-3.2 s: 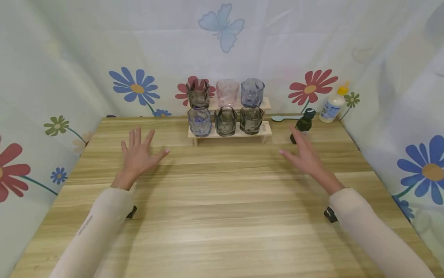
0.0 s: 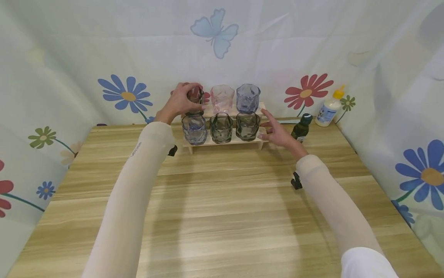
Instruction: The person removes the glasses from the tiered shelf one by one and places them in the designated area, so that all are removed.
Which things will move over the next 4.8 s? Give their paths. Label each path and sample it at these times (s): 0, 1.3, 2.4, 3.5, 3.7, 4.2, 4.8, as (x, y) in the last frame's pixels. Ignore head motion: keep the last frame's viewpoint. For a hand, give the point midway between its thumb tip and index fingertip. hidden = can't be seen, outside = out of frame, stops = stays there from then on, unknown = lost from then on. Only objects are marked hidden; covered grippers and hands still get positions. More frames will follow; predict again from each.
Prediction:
smoky gray glass: (194, 99) (188, 98) (149, 113) (119, 142) (116, 146) (112, 151) (110, 153)
left hand: (199, 98) (192, 94) (157, 109) (127, 136) (123, 139) (120, 144) (117, 145)

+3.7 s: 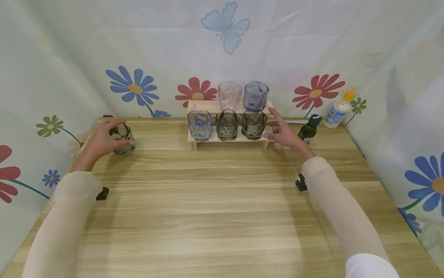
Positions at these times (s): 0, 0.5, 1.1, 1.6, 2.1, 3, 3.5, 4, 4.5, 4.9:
smoky gray glass: (121, 139) (118, 144) (116, 146) stops
left hand: (129, 132) (125, 137) (122, 138) (119, 132) (138, 115) (199, 97) (218, 96) (228, 96) (233, 95) (236, 96)

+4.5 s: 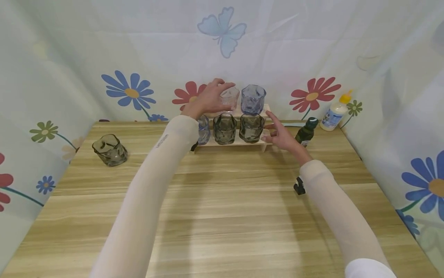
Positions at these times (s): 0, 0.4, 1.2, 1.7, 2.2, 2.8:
pink glass: (227, 100) (228, 99) (227, 99) (225, 98) (220, 97) (206, 92)
left hand: (230, 98) (234, 99) (234, 100) (231, 99) (227, 95) (214, 89)

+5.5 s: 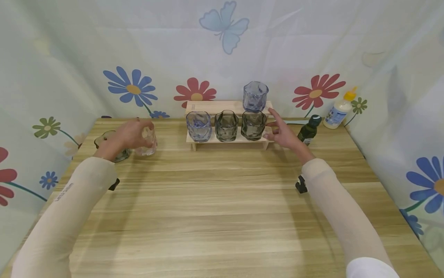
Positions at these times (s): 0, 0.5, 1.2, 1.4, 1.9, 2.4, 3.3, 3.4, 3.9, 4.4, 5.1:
left hand: (152, 137) (152, 142) (151, 143) (153, 141) (168, 119) (185, 101) (231, 90) (235, 91) (251, 96) (259, 97) (262, 99)

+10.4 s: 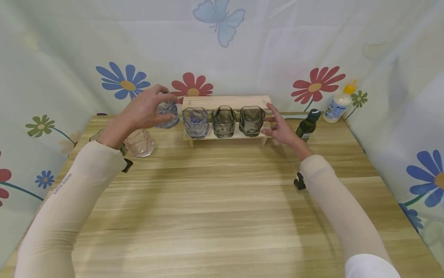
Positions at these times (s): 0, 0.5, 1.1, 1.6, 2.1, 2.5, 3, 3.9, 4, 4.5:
blue glass: (166, 114) (163, 123) (166, 133) (168, 137) (168, 139) stops
left hand: (173, 111) (170, 120) (175, 131) (177, 135) (177, 138) (176, 139) (174, 134) (186, 119) (189, 119) (201, 122)

